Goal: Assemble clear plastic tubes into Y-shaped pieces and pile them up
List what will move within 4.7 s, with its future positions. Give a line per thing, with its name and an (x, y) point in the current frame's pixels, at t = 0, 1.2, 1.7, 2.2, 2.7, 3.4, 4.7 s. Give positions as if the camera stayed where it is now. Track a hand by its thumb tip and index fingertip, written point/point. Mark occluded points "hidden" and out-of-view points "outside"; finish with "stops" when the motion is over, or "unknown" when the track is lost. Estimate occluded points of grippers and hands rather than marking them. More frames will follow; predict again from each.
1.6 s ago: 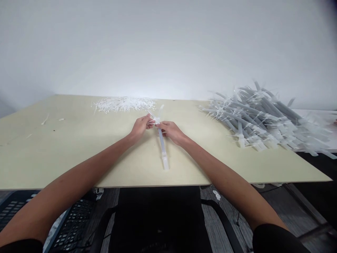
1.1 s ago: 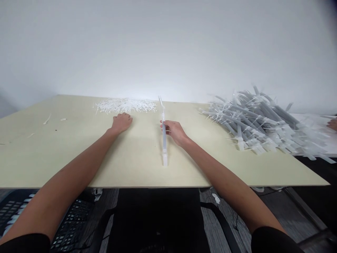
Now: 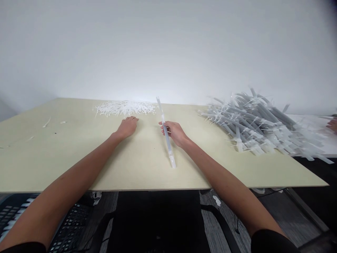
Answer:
clear Y-shaped plastic tube: (165, 130) (169, 125) (180, 109) (171, 105) (167, 108) stops
white zip tie: hidden hidden hidden (131, 120) (133, 121) (160, 125) (160, 127)
left hand: (136, 123)/(139, 120) (137, 122)/(135, 120) (128, 123)/(128, 121) (125, 126)/(125, 124) (130, 124)/(128, 123) (158, 125)/(158, 128) (159, 129)/(160, 128)
right hand: (165, 123)/(160, 124) (169, 116)/(166, 115) (178, 111)/(176, 110) (165, 122)/(163, 120) (165, 123)/(163, 118) (162, 124)/(163, 124) (161, 124)/(163, 127)

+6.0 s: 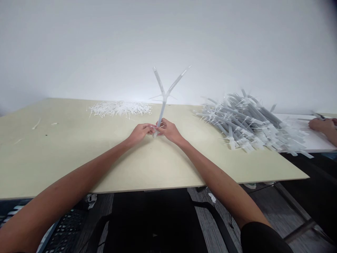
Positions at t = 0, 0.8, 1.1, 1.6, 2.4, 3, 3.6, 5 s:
clear Y-shaped plastic tube: (163, 106) (163, 107) (165, 108) (161, 107) (160, 108) (165, 107) (163, 114) (165, 110)
left hand: (154, 126)/(157, 128) (155, 129)/(151, 130) (154, 127)/(153, 128) (155, 127)/(153, 128) (151, 128)/(149, 130) (155, 125)/(154, 125) (153, 124)/(154, 129) (154, 125)/(154, 132)
right hand: (155, 127)/(157, 125) (155, 125)/(156, 124) (158, 121)/(157, 124) (157, 122)/(157, 125) (155, 129)/(157, 126) (159, 121)/(159, 124) (156, 126)/(155, 117) (159, 121)/(157, 120)

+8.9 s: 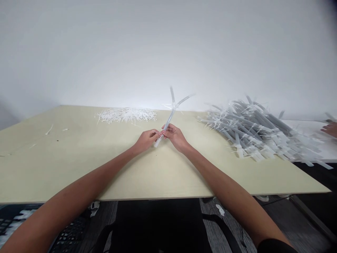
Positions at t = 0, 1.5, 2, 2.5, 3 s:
white zip tie: (161, 136) (159, 136) (161, 135) (159, 130) (160, 128)
left hand: (162, 133)/(161, 138) (159, 131)/(157, 134) (160, 133)/(158, 137) (161, 132)/(160, 129) (158, 130)/(161, 129)
right hand: (163, 132)/(163, 129) (162, 133)/(165, 129) (163, 132)/(164, 127) (166, 127)/(165, 123) (171, 124)/(171, 127)

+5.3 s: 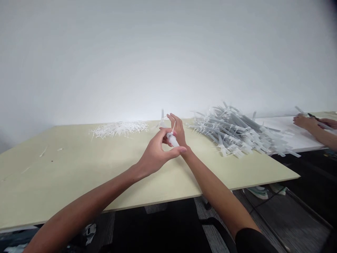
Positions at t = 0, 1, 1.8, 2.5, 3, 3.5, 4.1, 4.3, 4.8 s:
clear Y-shaped plastic tube: (167, 131) (162, 132) stops
white zip tie: (173, 131) (164, 134) (164, 135) (163, 134) (159, 136) stops
left hand: (183, 147)/(178, 136) (169, 139)/(169, 137) (169, 141)/(170, 138) (165, 140)/(169, 137) (157, 140)/(165, 138) (157, 140)/(164, 138) (162, 143)/(165, 142) (162, 144)/(165, 143) (162, 144)/(164, 140)

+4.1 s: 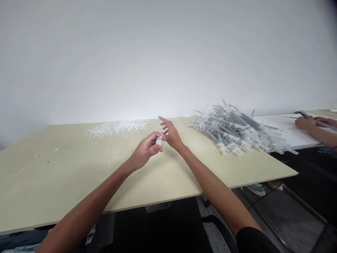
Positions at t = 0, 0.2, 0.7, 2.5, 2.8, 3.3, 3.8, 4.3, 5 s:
clear Y-shaped plastic tube: (160, 131) (160, 130) (161, 129) (166, 132) (161, 136) (163, 140) (159, 148) (160, 150) (155, 151)
white zip tie: (160, 137) (160, 137) (158, 136) (168, 135) (166, 151) (167, 156) (165, 163) (171, 164) (163, 168)
left hand: (161, 142)/(165, 141) (162, 143)/(165, 142) (161, 144)/(164, 139) (176, 149)/(173, 140) (170, 164)/(169, 150) (161, 148)/(164, 144) (158, 144)/(155, 147) (160, 143)/(158, 149) (155, 144)/(156, 148)
right hand: (161, 132)/(160, 118) (161, 133)/(161, 116) (161, 129)/(164, 130) (162, 133)/(163, 122) (170, 122)/(165, 123) (166, 129)/(166, 130) (158, 135)/(158, 137) (155, 137)/(157, 140) (160, 130)/(153, 138)

